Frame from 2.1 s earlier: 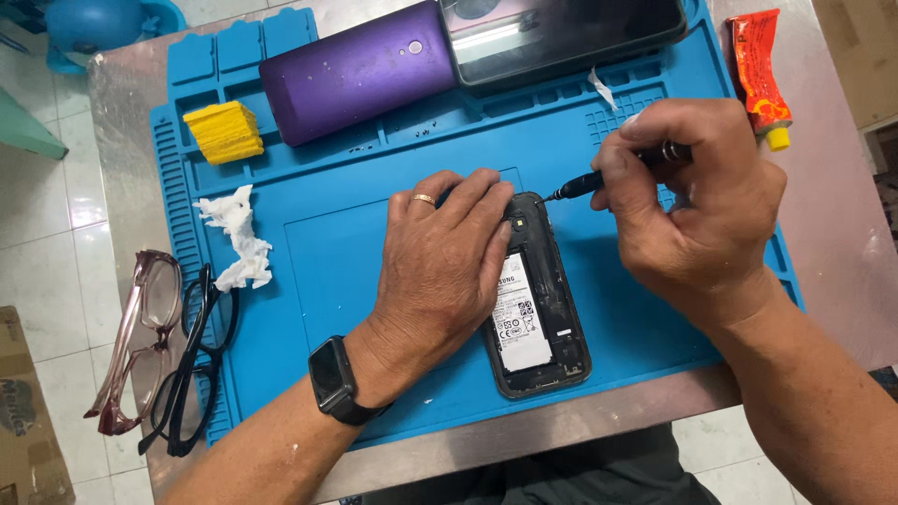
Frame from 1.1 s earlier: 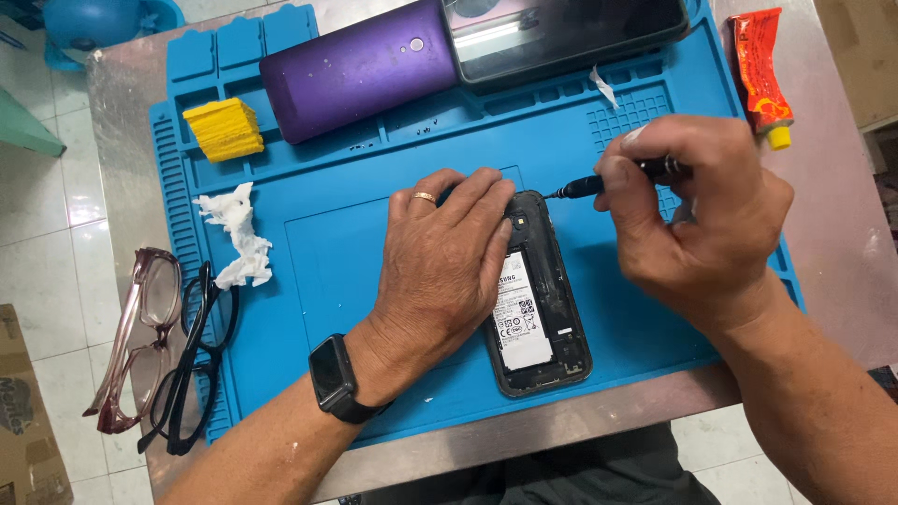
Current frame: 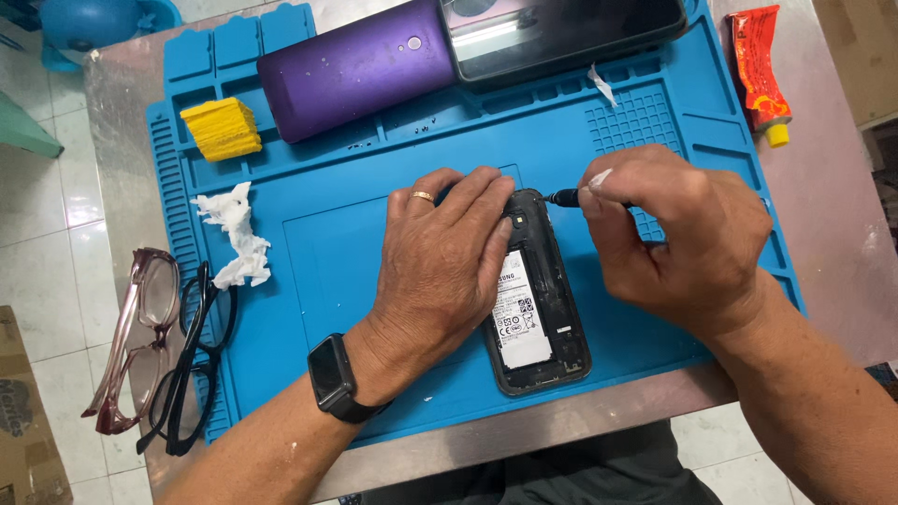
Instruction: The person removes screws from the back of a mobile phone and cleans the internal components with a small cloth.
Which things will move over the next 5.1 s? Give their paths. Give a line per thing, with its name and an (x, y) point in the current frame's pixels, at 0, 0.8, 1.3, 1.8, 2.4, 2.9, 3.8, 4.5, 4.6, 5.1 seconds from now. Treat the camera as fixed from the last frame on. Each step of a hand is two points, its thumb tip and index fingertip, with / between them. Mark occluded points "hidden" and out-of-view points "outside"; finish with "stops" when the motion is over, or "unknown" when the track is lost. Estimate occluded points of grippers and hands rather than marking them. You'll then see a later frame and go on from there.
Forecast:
black precision screwdriver: (606, 196) (608, 193) (597, 194) (589, 188) (571, 152) (561, 161) (580, 140) stops
left hand: (507, 222)/(512, 183) (505, 222)/(512, 184) (505, 221)/(512, 184) (505, 222)/(508, 183) (493, 216)/(495, 199) (473, 224)/(473, 229) (474, 309)/(465, 300) (489, 327)/(480, 312) (491, 325)/(482, 309) (491, 324)/(489, 305)
right hand: (590, 186)/(605, 184) (589, 184)/(613, 175) (582, 182)/(596, 170) (561, 180)/(571, 159) (509, 154)/(545, 113) (550, 163)/(511, 110) (547, 148)/(562, 69) (549, 149)/(571, 84) (558, 143)/(558, 84) (549, 146)/(568, 91)

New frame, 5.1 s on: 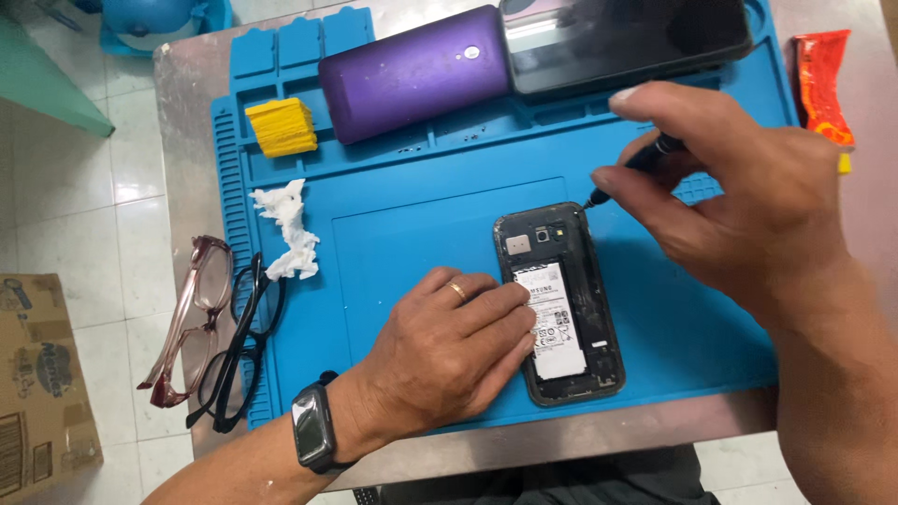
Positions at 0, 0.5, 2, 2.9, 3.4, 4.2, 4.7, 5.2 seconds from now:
black precision screwdriver: (637, 164) (629, 169) (641, 162) (527, 110) (530, 101) (748, 301) (710, 287) (708, 288)
left hand: (532, 334)/(531, 315) (532, 336)/(532, 318) (529, 336)/(517, 325) (527, 337)/(508, 328) (525, 339)/(510, 326) (528, 355)/(543, 334) (537, 359)/(532, 348) (534, 356)/(528, 351)
right hand: (602, 162)/(629, 110) (593, 172)/(612, 119) (618, 150)/(640, 92) (517, 95)/(529, 87) (513, 87)/(529, 77) (776, 283)/(840, 296) (735, 269)/(785, 271) (729, 267)/(775, 272)

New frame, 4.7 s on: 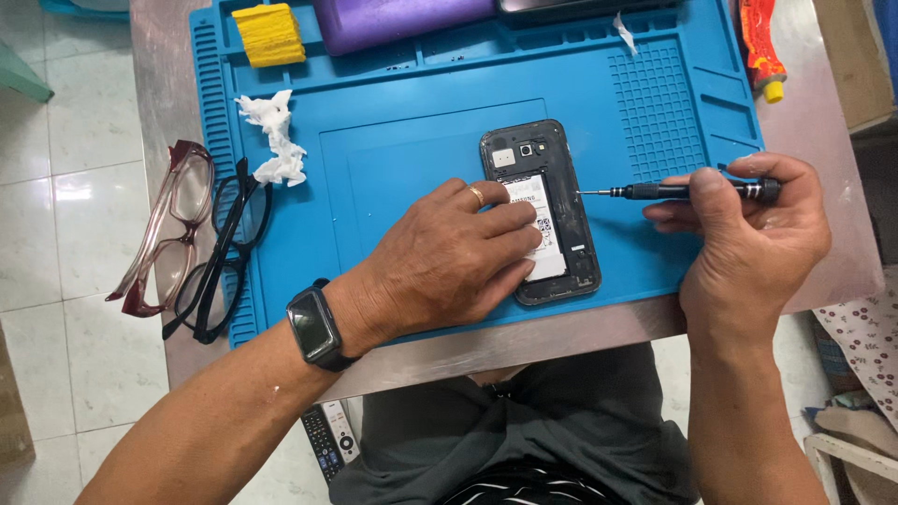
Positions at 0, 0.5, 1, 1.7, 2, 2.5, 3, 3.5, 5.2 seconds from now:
black precision screwdriver: (679, 191) (678, 190) (674, 190) (674, 187) (673, 189) (676, 195) (680, 186) (637, 167) (631, 142)
right hand: (701, 170)/(742, 167) (696, 167)/(734, 168) (692, 169)/(731, 169) (697, 163)/(727, 166) (695, 168)/(731, 169) (694, 175)/(730, 177) (691, 166)/(729, 157) (630, 161)/(626, 125) (626, 144)/(604, 85)

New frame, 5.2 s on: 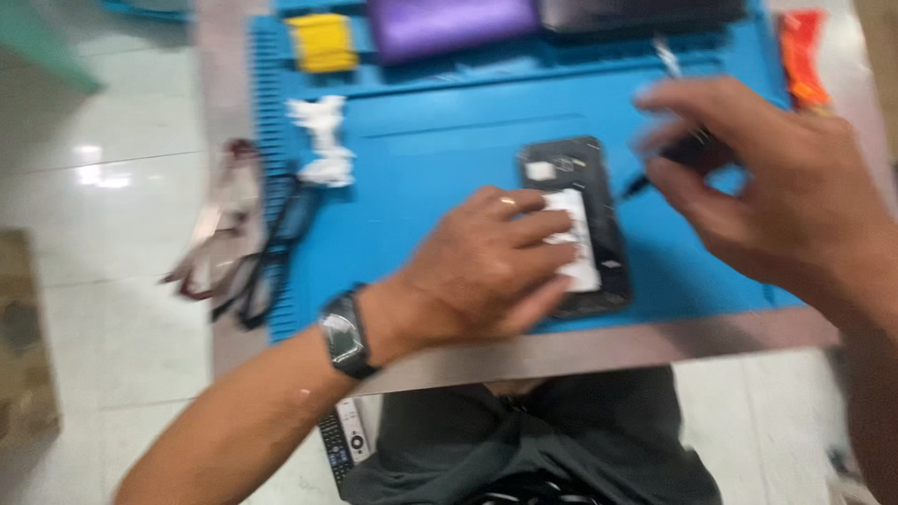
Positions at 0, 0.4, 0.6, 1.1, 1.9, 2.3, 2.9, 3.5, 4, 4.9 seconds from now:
black precision screwdriver: (671, 163) (676, 152) (673, 158) (663, 155) (655, 153) (658, 158) (571, 20) (543, 34) (544, 35) (632, 54)
right hand: (664, 164)/(647, 106) (661, 157)/(672, 84) (667, 174)/(665, 81) (668, 167)/(642, 84) (629, 178)/(638, 127) (625, 178)/(648, 125) (559, 25)/outside (530, 33)/(546, 19) (528, 34)/(543, 25) (646, 32)/(662, 38)

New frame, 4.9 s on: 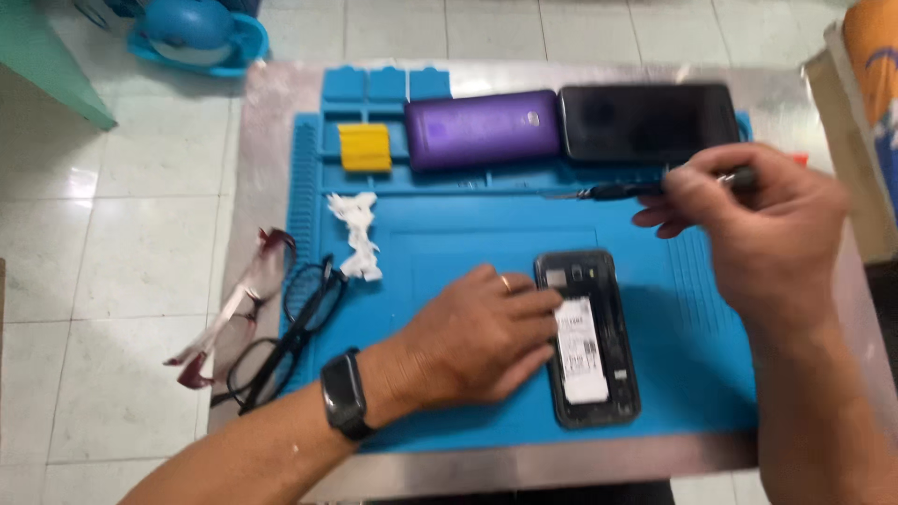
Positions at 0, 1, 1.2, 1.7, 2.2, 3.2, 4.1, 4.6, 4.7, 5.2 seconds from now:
black precision screwdriver: (652, 188) (656, 248) (655, 249) (654, 249) (661, 250) (639, 230) (610, 227) (611, 229) (618, 228) (629, 229)
right hand: (667, 172)/(681, 179) (674, 228)/(673, 241) (674, 230)/(675, 239) (672, 230)/(674, 240) (677, 231)/(681, 242) (647, 229)/(627, 199) (580, 218)/(600, 181) (606, 226)/(577, 180) (591, 214)/(596, 178) (586, 226)/(606, 167)

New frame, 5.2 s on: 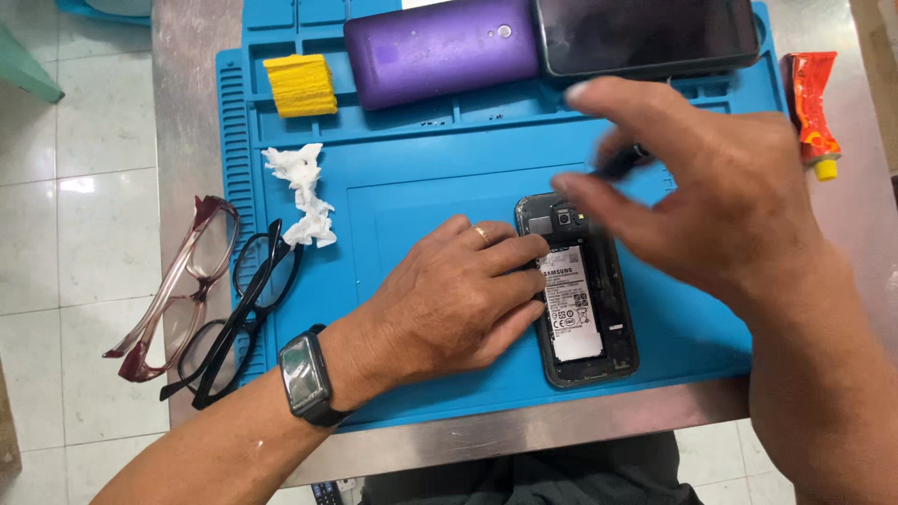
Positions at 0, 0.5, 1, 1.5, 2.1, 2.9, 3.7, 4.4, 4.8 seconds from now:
black precision screwdriver: (612, 170) (605, 172) (615, 164) (613, 162) (609, 163) (429, 56) (423, 73) (424, 53) (496, 36)
left hand: (542, 303)/(532, 289) (544, 305)/(535, 285) (547, 303)/(523, 302) (546, 305)/(522, 301) (548, 306)/(524, 305) (533, 309)/(512, 314) (526, 312)/(517, 314) (535, 308)/(514, 311) (441, 166)/(399, 118)
right hand: (563, 170)/(582, 94) (596, 169)/(570, 108) (595, 151)/(593, 92) (572, 163)/(605, 122) (591, 168)/(587, 102) (407, 72)/outside (404, 83)/(374, 18) (403, 55)/outside outside

